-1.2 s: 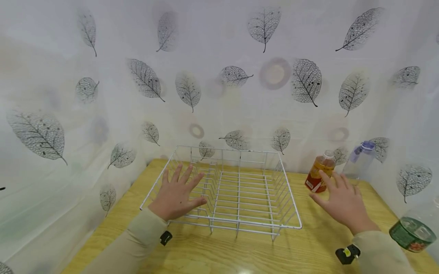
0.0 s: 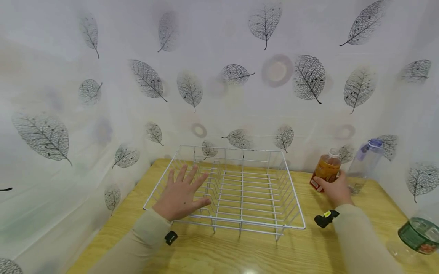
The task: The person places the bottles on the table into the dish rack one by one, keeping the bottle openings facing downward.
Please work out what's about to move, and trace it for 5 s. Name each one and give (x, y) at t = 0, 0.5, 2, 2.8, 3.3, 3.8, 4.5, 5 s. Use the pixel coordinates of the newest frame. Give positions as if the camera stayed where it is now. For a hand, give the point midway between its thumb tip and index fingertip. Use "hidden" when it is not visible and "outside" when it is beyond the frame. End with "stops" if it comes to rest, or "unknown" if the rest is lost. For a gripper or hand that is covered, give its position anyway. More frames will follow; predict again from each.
orange bottle with red label: (327, 170) (326, 169) (260, 175) (239, 192) (241, 188) (242, 177) (248, 178) (250, 180)
right hand: (329, 172) (326, 176) (268, 176) (245, 193) (245, 188) (261, 166) (258, 165) (255, 169)

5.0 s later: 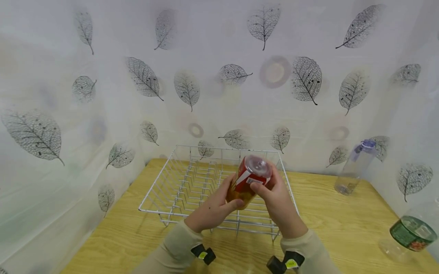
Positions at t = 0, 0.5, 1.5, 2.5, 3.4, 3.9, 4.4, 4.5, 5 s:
orange bottle with red label: (248, 182) (255, 182) (262, 180) (261, 171) (247, 156) (243, 150) (238, 148) (237, 149) (234, 153)
left hand: (243, 186) (221, 182) (165, 173) (159, 176) stops
right hand: (252, 170) (258, 169) (267, 167) (265, 158) (249, 142) (245, 134) (240, 134) (239, 134) (236, 140)

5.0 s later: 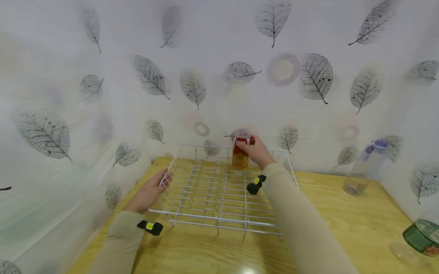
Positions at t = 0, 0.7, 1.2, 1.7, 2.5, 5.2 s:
right hand: (243, 139) (245, 140) (248, 136) (253, 134) (281, 139) (416, 229)

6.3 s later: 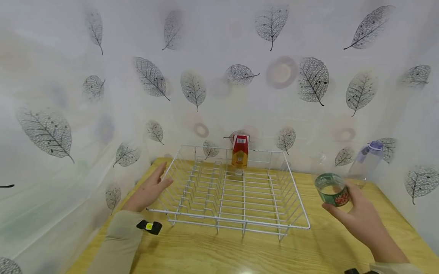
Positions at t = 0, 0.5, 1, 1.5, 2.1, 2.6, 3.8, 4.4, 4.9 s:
clear bottle with green label: (333, 189) (294, 180) (256, 183) (246, 189) (245, 179) (253, 178) (261, 182) (272, 179) (275, 162)
left hand: (169, 169) (194, 171) (233, 183) (239, 190) (235, 184) (244, 184) (224, 183) (173, 174) (165, 174)
right hand: (329, 191) (295, 184) (261, 185) (250, 189) (263, 168) (275, 160) (269, 164) (281, 160) (280, 143)

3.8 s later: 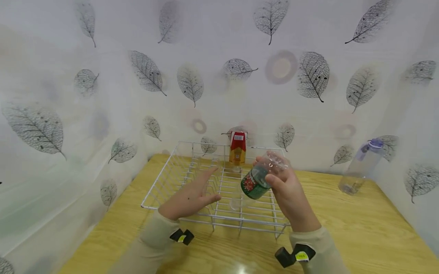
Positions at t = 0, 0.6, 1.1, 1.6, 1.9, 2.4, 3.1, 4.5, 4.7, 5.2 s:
clear bottle with green label: (257, 181) (269, 178) (272, 160) (267, 147) (260, 145) (256, 146) stops
left hand: (220, 181) (169, 171) (161, 171) stops
right hand: (266, 162) (278, 158) (278, 140) (273, 126) (265, 125) (259, 127) (262, 129) (299, 124) (311, 129) (350, 151)

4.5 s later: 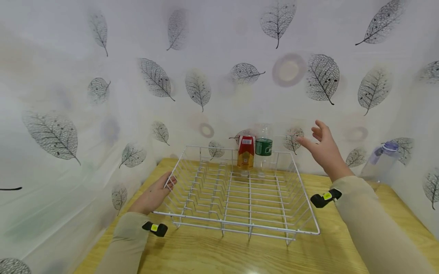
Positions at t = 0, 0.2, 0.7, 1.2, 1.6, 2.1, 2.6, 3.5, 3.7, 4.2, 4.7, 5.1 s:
clear bottle with purple top: (379, 167) (379, 167) (379, 167) (379, 167) (379, 167) (373, 168) (377, 174) (356, 161) (344, 156) (302, 159) (264, 180) (251, 192)
left hand: (171, 178) (170, 178) (171, 178) (170, 178) (170, 178) (170, 178) (170, 177) (173, 174) (173, 171) (198, 171) (224, 176) (241, 189)
right hand: (309, 127) (321, 132) (363, 154) (389, 178) (380, 181) (372, 181) (365, 186) (342, 174) (335, 171) (307, 174) (282, 185) (266, 195)

